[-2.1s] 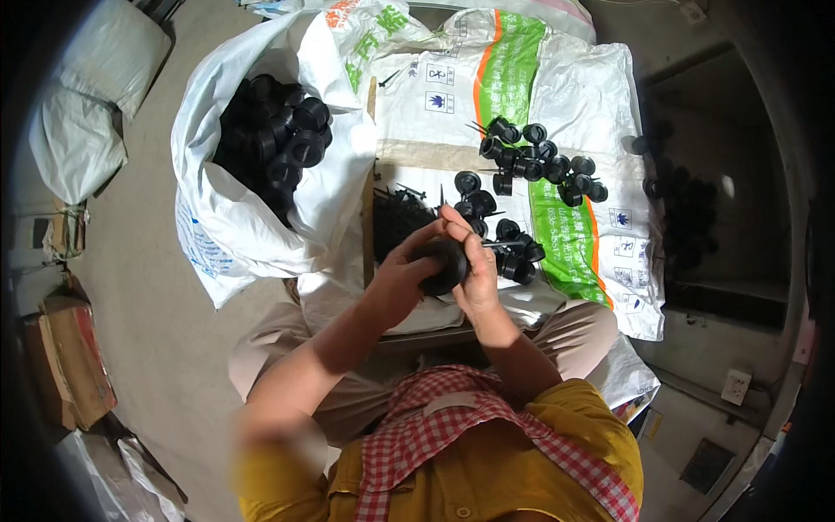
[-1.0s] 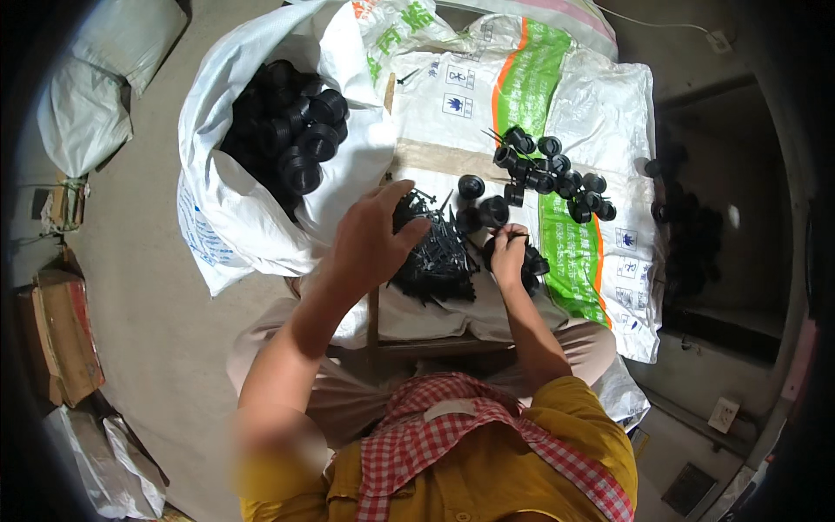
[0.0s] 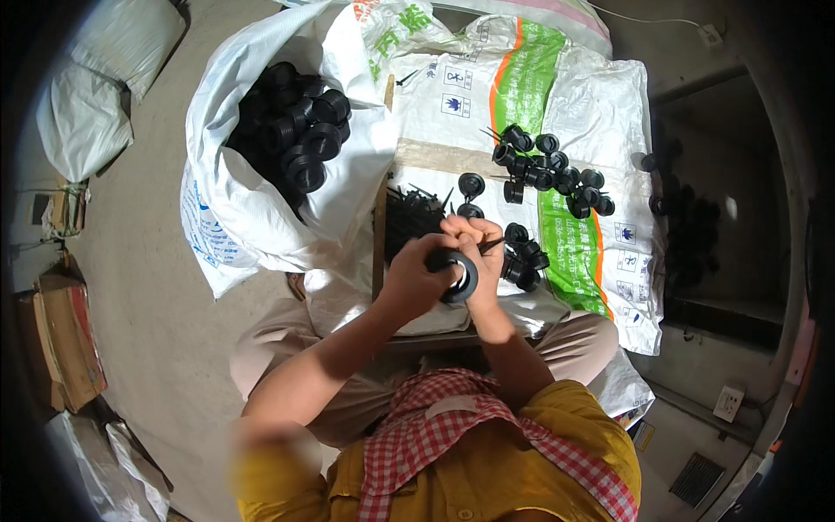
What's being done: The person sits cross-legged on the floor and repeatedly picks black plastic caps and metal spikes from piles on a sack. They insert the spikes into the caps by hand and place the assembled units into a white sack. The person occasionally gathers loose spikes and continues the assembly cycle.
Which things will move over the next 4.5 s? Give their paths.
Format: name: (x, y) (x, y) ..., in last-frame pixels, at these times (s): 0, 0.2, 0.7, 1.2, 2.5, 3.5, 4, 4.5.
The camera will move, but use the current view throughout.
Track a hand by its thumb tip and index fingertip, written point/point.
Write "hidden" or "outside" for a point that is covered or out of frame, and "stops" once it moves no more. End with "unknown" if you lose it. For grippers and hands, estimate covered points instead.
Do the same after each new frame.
black plastic cap pair: (453, 273) (367, 166) hidden hidden hidden hidden hidden hidden
black plastic cap pair: (471, 198) (471, 198) (473, 202) (452, 279) hidden hidden hidden hidden
black plastic cap pair: hidden hidden hidden (505, 249) (493, 241) (458, 263) (367, 172) hidden
black plastic cap pair: (528, 268) (528, 268) (528, 268) (528, 268) (528, 268) (528, 268) (528, 268) (509, 269)
left hand: (451, 276)/(456, 242) (383, 193)/(393, 159) (414, 237)/(414, 185) (438, 269)/(444, 257) (433, 244)/(435, 192) (439, 230)/(447, 210) (374, 183)/(381, 166) (421, 241)/(435, 188)
right hand: (464, 234)/(468, 226) (477, 225)/(476, 218) (474, 204)/(482, 203) (454, 288)/(460, 278) (506, 237)/(504, 235) (529, 270)/(516, 275) (425, 263)/(445, 222) (509, 245)/(522, 246)

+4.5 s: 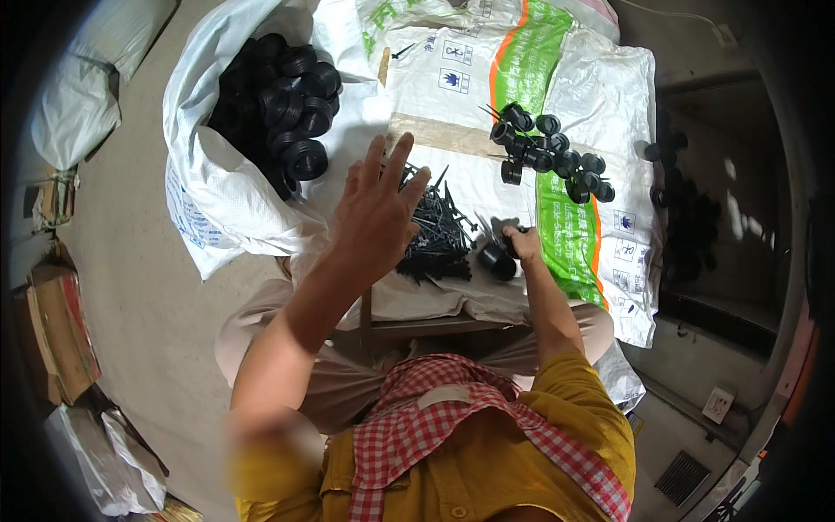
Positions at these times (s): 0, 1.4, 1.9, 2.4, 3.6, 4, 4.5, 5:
black plastic cap pair: (501, 251) (449, 328) (429, 234) hidden hidden hidden hidden hidden
black plastic cap pair: hidden hidden hidden (498, 320) (438, 284) (444, 265) (443, 259) (422, 222)
left hand: (408, 224)/(424, 167) (438, 274)/(459, 270) (396, 235)/(412, 212) (460, 310)/(481, 295) (436, 270)/(464, 249) (442, 244)/(464, 241) (446, 274)/(460, 236) (428, 271)/(444, 248)
right hand: (501, 226)/(515, 226) (451, 305)/(439, 313) (478, 262)/(481, 252) (508, 293)/(486, 304) (455, 292)/(472, 273) (464, 245)/(480, 250) (459, 243)/(478, 247) (485, 232)/(491, 255)

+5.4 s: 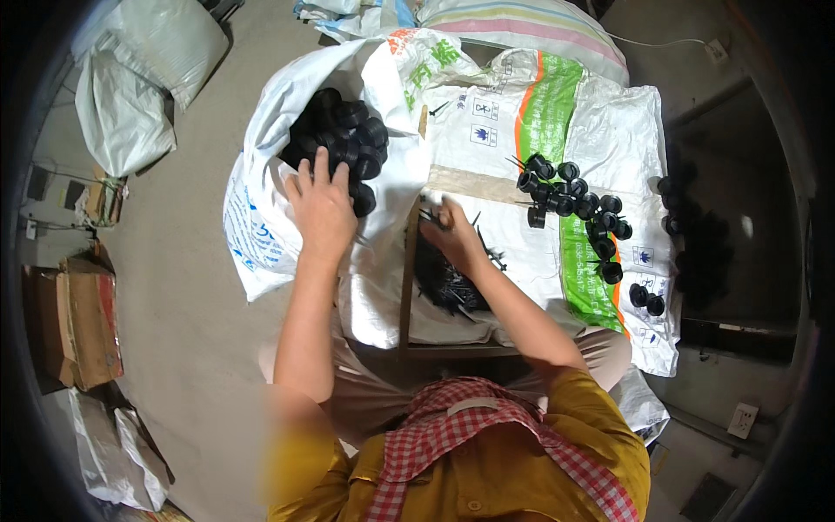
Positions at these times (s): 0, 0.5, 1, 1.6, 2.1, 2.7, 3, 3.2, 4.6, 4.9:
white woven sack: (326, 163) (307, 157) (325, 167) stops
black plastic cap pair: hidden hidden (532, 187) (526, 198) (502, 273) (475, 289) (505, 335) (488, 284) hidden hidden
black plastic cap pair: hidden hidden hidden (527, 170) (510, 254) (524, 274) (524, 274) hidden (500, 286) (498, 279)
black plastic cap pair: hidden hidden hidden (533, 218) (509, 233) (500, 268) stops
left hand: (343, 199)/(339, 162) (297, 183)/(259, 152) (392, 235)/(396, 195) (432, 252)/(436, 221) (450, 263)/(459, 229) (472, 289)/(476, 265) (467, 301)/(477, 294) (470, 265)/(478, 248) (468, 286)/(464, 261) (478, 284)/(467, 258)
right hand: (419, 230)/(438, 203) (384, 149)/(379, 143) (534, 180)/(543, 178) (524, 178)/(537, 171) (521, 240)/(520, 248) (488, 308)/(494, 303) (519, 335)/(515, 342) (532, 264)/(511, 273) (509, 288)/(513, 276) (526, 282)/(534, 269)

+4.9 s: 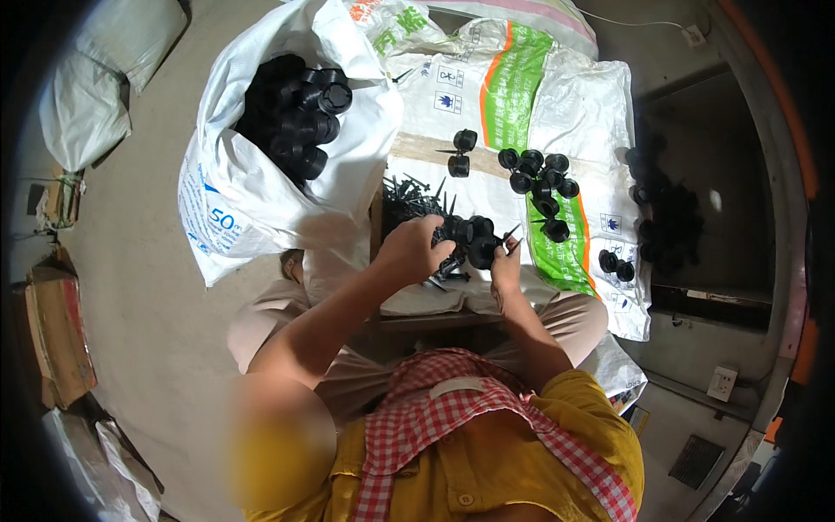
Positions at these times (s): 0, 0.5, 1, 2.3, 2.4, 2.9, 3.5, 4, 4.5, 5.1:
black plastic cap pair: (470, 244) (441, 282) (417, 199) (341, 126) (341, 126) (341, 126) (341, 126) hidden hidden hidden
black plastic cap pair: (479, 228) (479, 228) (479, 228) (450, 239) (455, 245) (446, 275) (439, 233) (309, 116) hidden hidden
black plastic cap pair: (462, 153) (462, 153) (462, 153) (462, 153) (462, 153) (462, 153) (462, 153) (463, 150) (449, 174) (460, 275)
left hand: (452, 248)/(438, 221) (444, 282)/(445, 276) (418, 204)/(422, 191) (458, 227)/(447, 225) (456, 235)/(460, 229) (436, 271)/(450, 256) (441, 240)/(455, 217) (370, 180)/(384, 120) (446, 210)/(416, 183) (437, 266)/(449, 246)
right hand: (496, 248)/(503, 235) (459, 275)/(450, 259) (521, 283)/(505, 292) (457, 252)/(466, 232) (447, 269)/(466, 232) (453, 285)/(457, 280) (457, 205)/(448, 198) (441, 183)/(453, 158) (439, 225)/(446, 206) (456, 274)/(461, 271)

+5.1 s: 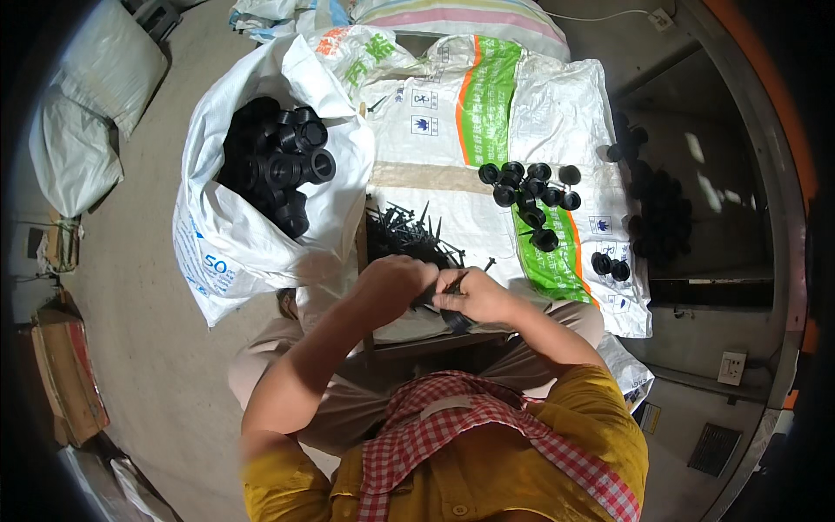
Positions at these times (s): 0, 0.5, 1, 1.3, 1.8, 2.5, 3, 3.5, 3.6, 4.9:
black plastic cap pair: (444, 300) (429, 269) hidden hidden hidden hidden hidden hidden hidden hidden
black plastic cap pair: hidden hidden (510, 195) (505, 195) (481, 246) (424, 265) (432, 267) (332, 170) hidden hidden
black plastic cap pair: hidden hidden hidden hidden (474, 223) (430, 209) (430, 209) (430, 209) (429, 209) (416, 240)
black plastic cap pair: (540, 230) (540, 230) (540, 230) (530, 233) (516, 238) (501, 240) stops
left hand: (421, 293)/(431, 273) (429, 260)/(425, 230) (328, 202)/(326, 136) (361, 229)/(360, 173) (401, 253)/(405, 211) (427, 273)/(422, 253) (412, 247)/(421, 223) (355, 212)/(361, 176) (319, 200)/(315, 136) (406, 240)/(406, 214)
right hand: (442, 299)/(446, 295) (444, 230)/(437, 232) (468, 222)/(490, 196) (511, 198)/(534, 176) (475, 238)/(493, 223) (447, 272)/(448, 264) (476, 266)/(466, 272) (452, 225)/(458, 202) (452, 222)/(465, 198) (478, 262)/(460, 266)

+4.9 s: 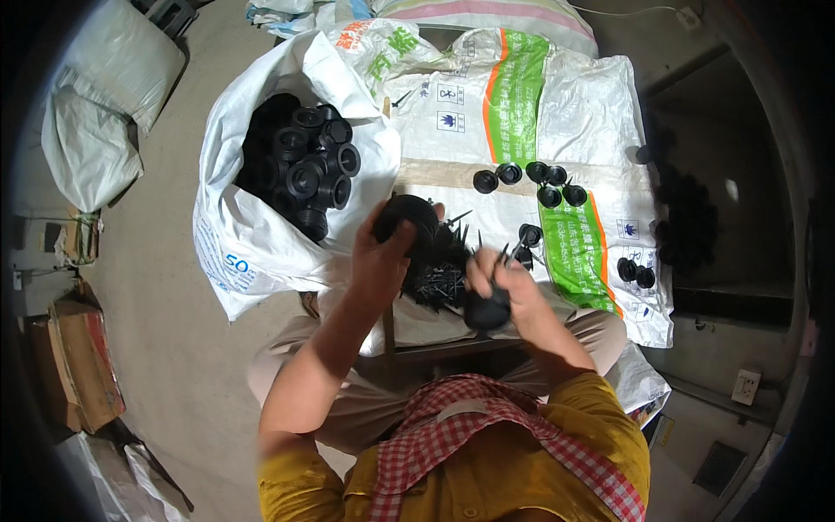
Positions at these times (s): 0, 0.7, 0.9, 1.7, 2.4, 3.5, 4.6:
black plastic cap pair: (441, 261) (365, 181) hidden hidden hidden hidden hidden
black plastic cap pair: (527, 244) (527, 244) (535, 247) (458, 276) (455, 264) (458, 260) (461, 273)
left hand: (430, 248)/(431, 221) (350, 204)/(356, 159) (376, 200)/(370, 139) (446, 240)/(447, 245) (434, 266)/(446, 255) (444, 286)/(464, 255) (441, 284)/(457, 252)
right hand: (504, 273)/(486, 275) (457, 239)/(478, 220) (519, 249)/(532, 256) (467, 273)/(482, 239) (459, 280)/(470, 270) (485, 282)/(480, 254) (467, 276)/(476, 263)

